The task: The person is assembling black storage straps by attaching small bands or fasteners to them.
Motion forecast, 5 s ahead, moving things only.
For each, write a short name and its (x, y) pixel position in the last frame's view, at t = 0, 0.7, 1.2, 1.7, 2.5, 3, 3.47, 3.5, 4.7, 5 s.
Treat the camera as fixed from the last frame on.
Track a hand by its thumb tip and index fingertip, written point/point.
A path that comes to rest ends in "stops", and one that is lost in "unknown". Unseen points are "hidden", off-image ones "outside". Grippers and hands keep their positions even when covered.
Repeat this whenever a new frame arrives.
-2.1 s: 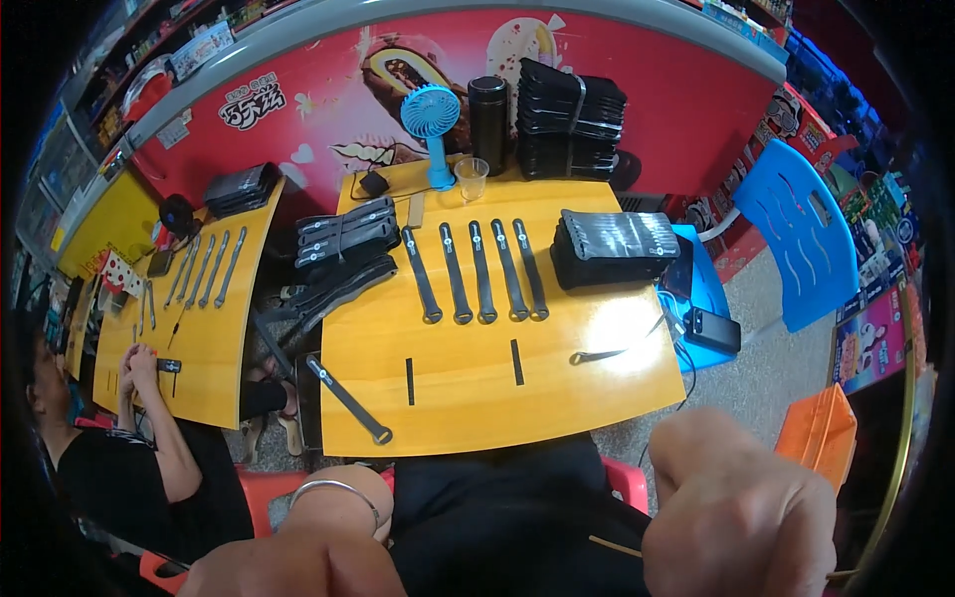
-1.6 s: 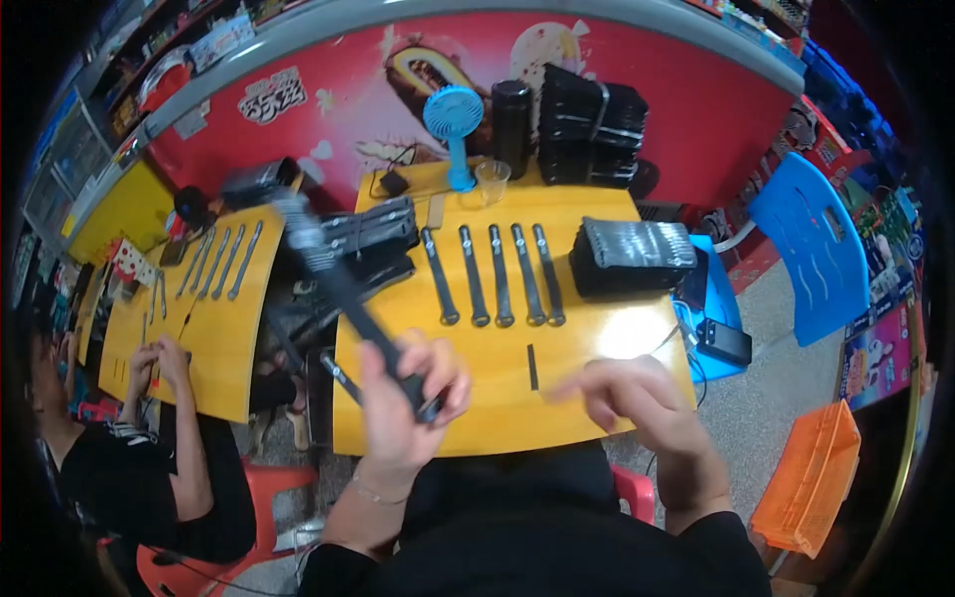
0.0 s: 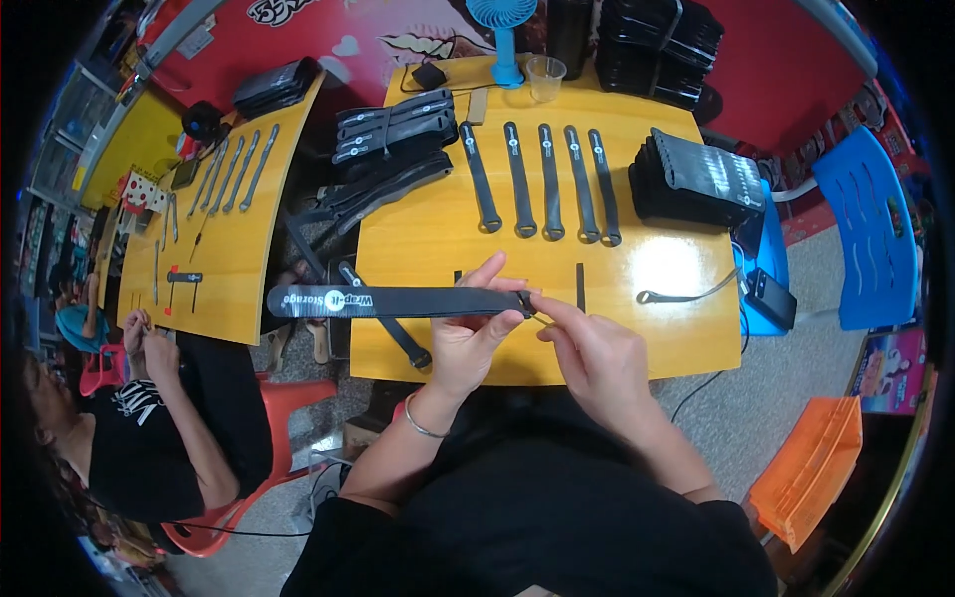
black storage strap with white logo: (403, 301) (406, 309) (410, 318) (410, 340) (398, 258) (402, 269) (407, 307) (407, 307) (447, 212) (502, 234)
left hand: (524, 314)/(503, 250) (524, 308)/(496, 246) (526, 312)/(500, 251) (526, 303)/(499, 251) (522, 284)/(513, 263) (520, 289)/(519, 259) (523, 293)/(514, 261) (523, 293)/(514, 260) (522, 294)/(523, 279) (532, 325)/(531, 331)
right hand: (561, 331)/(548, 293) (549, 320)/(540, 287) (554, 322)/(536, 287) (541, 313)/(529, 286) (536, 287)/(527, 271) (534, 287)/(529, 274) (532, 300)/(540, 270) (532, 300)/(538, 270) (560, 308)/(565, 293) (536, 339)/(551, 320)

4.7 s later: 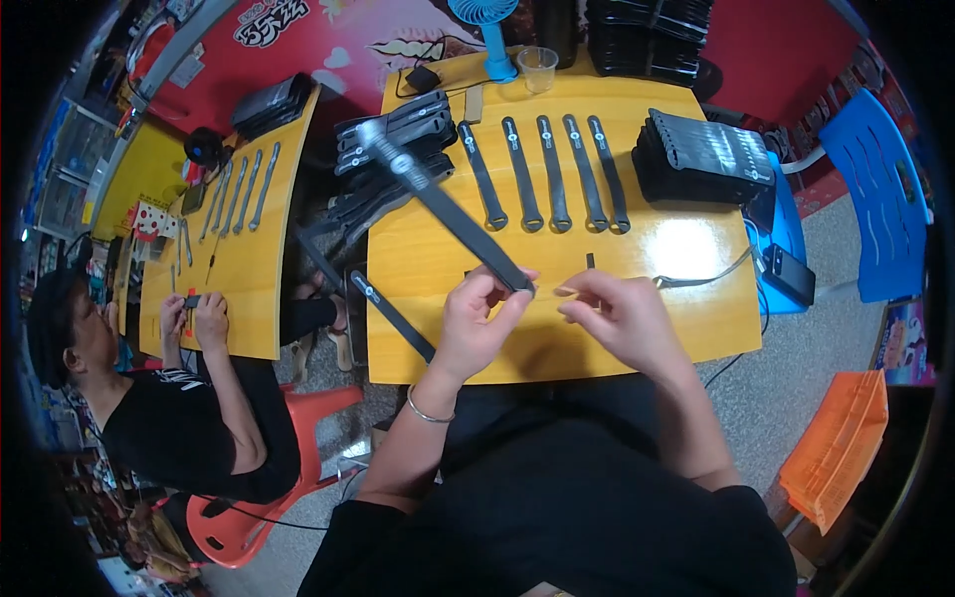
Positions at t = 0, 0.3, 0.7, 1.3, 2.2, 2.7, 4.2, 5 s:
black storage strap with white logo: (451, 213) (509, 231) (505, 232) (519, 282) (512, 259) (599, 259) (478, 245) (417, 277)
black storage strap with white logo: (707, 279) (707, 279) (707, 279) (707, 279) (702, 232) stops
thin wooden stick: hidden (571, 316) (560, 342) (537, 393) (689, 253) (641, 362) hidden hidden
left hand: (533, 291)/(534, 275) (546, 321)/(545, 327) (553, 334)/(554, 343) (561, 342)/(571, 322) (524, 293)/(548, 301) (579, 302)/(603, 306) (510, 280)/(526, 250) (509, 304)/(494, 262)
right hand: (573, 303)/(577, 287) (550, 336)/(564, 315) (569, 330)/(574, 325) (552, 394)/(559, 380) (712, 243)/(709, 233) (625, 336)/(615, 316) (604, 334)/(603, 307) (568, 325)/(542, 278)

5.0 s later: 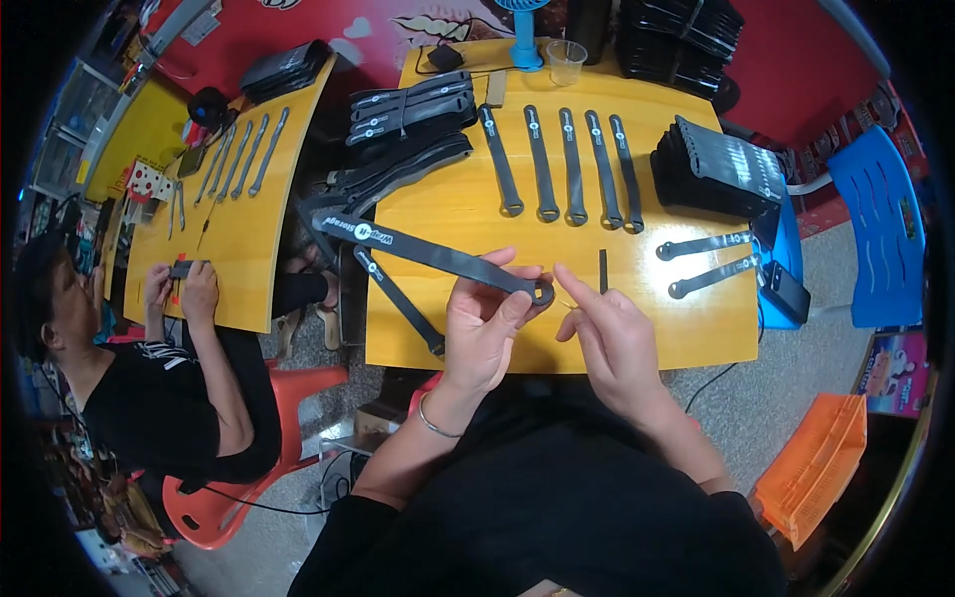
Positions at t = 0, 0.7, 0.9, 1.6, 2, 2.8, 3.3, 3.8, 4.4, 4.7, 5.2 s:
black storage strap with white logo: (433, 255) (411, 266) (403, 277) (412, 296) (438, 313) (452, 319) (442, 329) (450, 323) (449, 343) (447, 334) (456, 286)
thin wooden stick: hidden (550, 307) (538, 301) (544, 297) (547, 294) (545, 291) (546, 288) (545, 292) (548, 297) (618, 260) (562, 311)
left hand: (527, 291)/(513, 247) (533, 301)/(509, 252) (534, 300)/(508, 253) (525, 287)/(510, 254) (527, 283)/(511, 259) (532, 278)/(514, 252) (534, 281)/(520, 258) (530, 282)/(521, 269) (533, 298)/(526, 308) (536, 317)/(538, 332) (532, 304)/(530, 335)
right hand: (583, 317)/(563, 267) (567, 320)/(554, 287) (571, 320)/(553, 289) (556, 302)/(547, 282) (559, 293)/(558, 276) (553, 289)/(549, 291) (554, 285)/(558, 281) (552, 294)/(549, 284) (575, 301)/(564, 269) (613, 269)/(613, 236) (557, 322)/(559, 303)

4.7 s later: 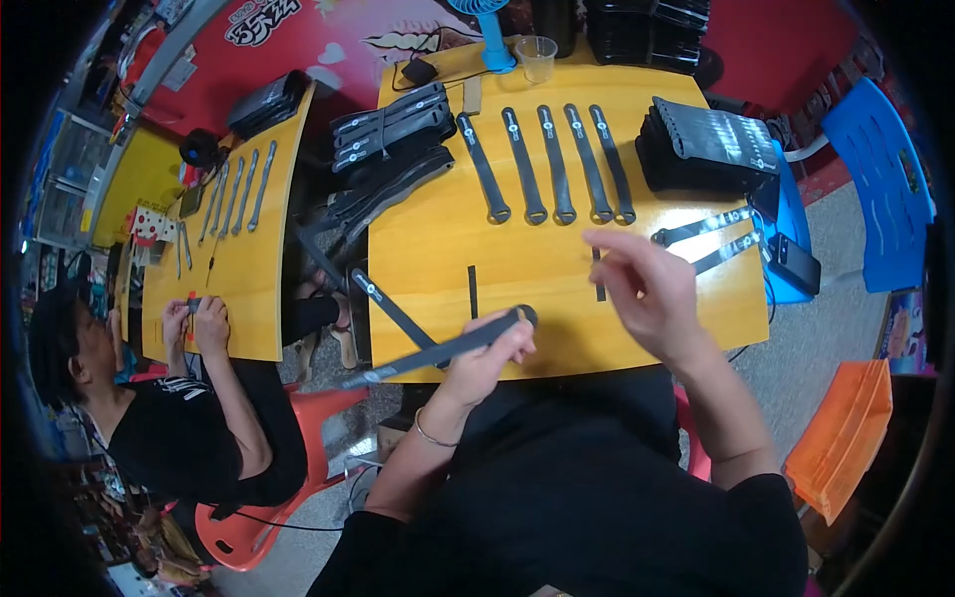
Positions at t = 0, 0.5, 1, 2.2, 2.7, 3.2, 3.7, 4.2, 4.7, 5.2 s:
black storage strap with white logo: (443, 351) (444, 305) (442, 291) (430, 335) (430, 321) (440, 231) (464, 213) (466, 227) (471, 222) (508, 250)
thin wooden stick: (601, 261) (551, 318) (556, 317) (540, 310) (546, 306) hidden hidden hidden hidden hidden
left hand: (529, 325)/(534, 340) (523, 313)/(524, 345) (505, 281)/(519, 312) (503, 287)/(514, 311) (524, 289)/(528, 307) (541, 305)/(531, 307) (543, 303)/(528, 309) (545, 305)/(533, 312) (573, 306)/(539, 306) (550, 319)/(532, 331)
right hand: (598, 271)/(592, 237) (547, 330)/(548, 311) (557, 326)/(545, 292) (557, 315)/(539, 280) (555, 310)/(545, 283) (558, 307)/(545, 295) (554, 310)/(546, 294) (572, 296)/(567, 286) (570, 306)/(567, 297) (590, 301)/(582, 293)

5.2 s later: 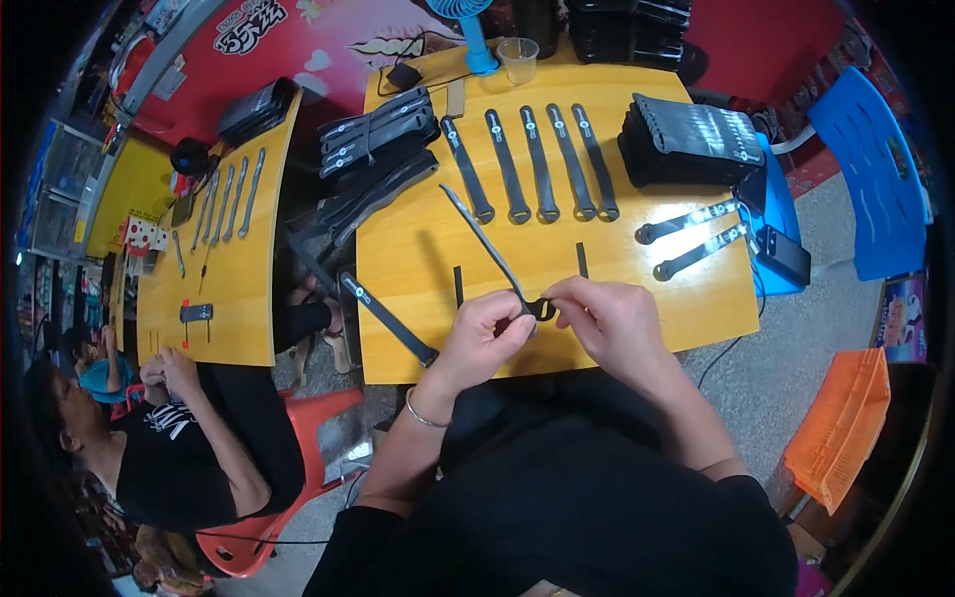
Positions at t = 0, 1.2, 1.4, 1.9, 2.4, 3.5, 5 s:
black storage strap with white logo: (489, 249) (692, 368) (678, 339) (481, 280) (448, 290) (400, 256) (511, 257)
black storage strap with white logo: hidden (804, 314) (863, 312) (742, 278) (721, 280) (713, 288) (713, 288)
left hand: (534, 317)/(516, 329) (624, 391)/(587, 398) (584, 393)/(542, 400) (441, 352)/(462, 359) (432, 338)/(453, 344) (353, 322)/(383, 328) (454, 259)/(452, 255)
right hand: (572, 297)/(564, 290) (855, 295)/(847, 286) (902, 323)/(898, 316) (744, 300)/(747, 296) (701, 296)/(702, 286) (681, 212)/(673, 201) (590, 241)/(589, 237)

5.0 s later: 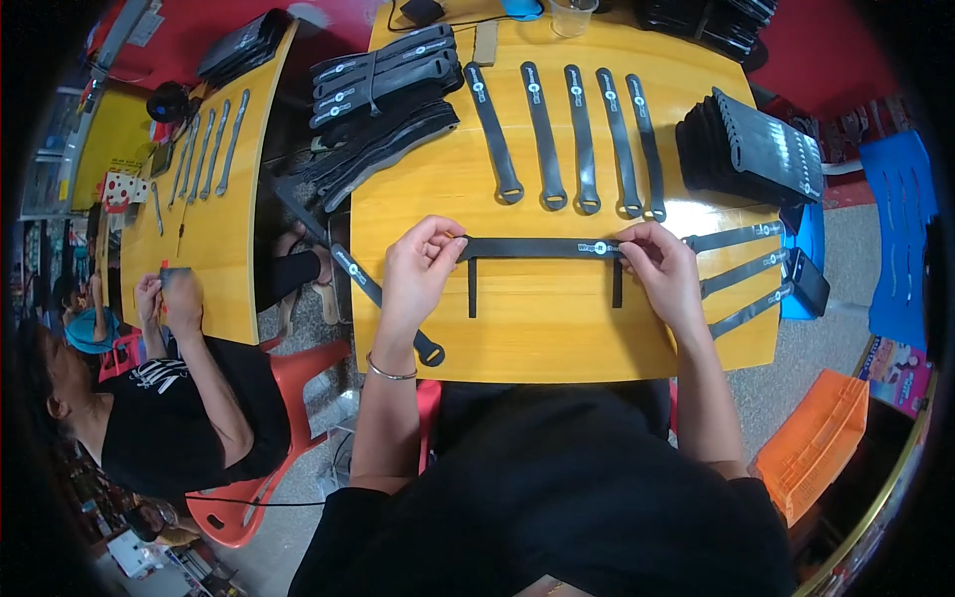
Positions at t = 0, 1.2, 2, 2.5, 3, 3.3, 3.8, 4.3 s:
left hand: (467, 239)/(465, 233) (466, 241)/(463, 235) (467, 242)/(463, 237) (467, 242)/(462, 237) (467, 245)/(463, 231) (499, 283)/(496, 242) (465, 305)/(470, 263) (278, 451)/(311, 464)
right hand: (629, 241)/(627, 234) (633, 246)/(635, 243) (632, 246)/(635, 243) (631, 244)/(634, 243) (627, 251)/(631, 226) (594, 278)/(592, 234) (617, 286)/(618, 230) (622, 280)/(640, 219)

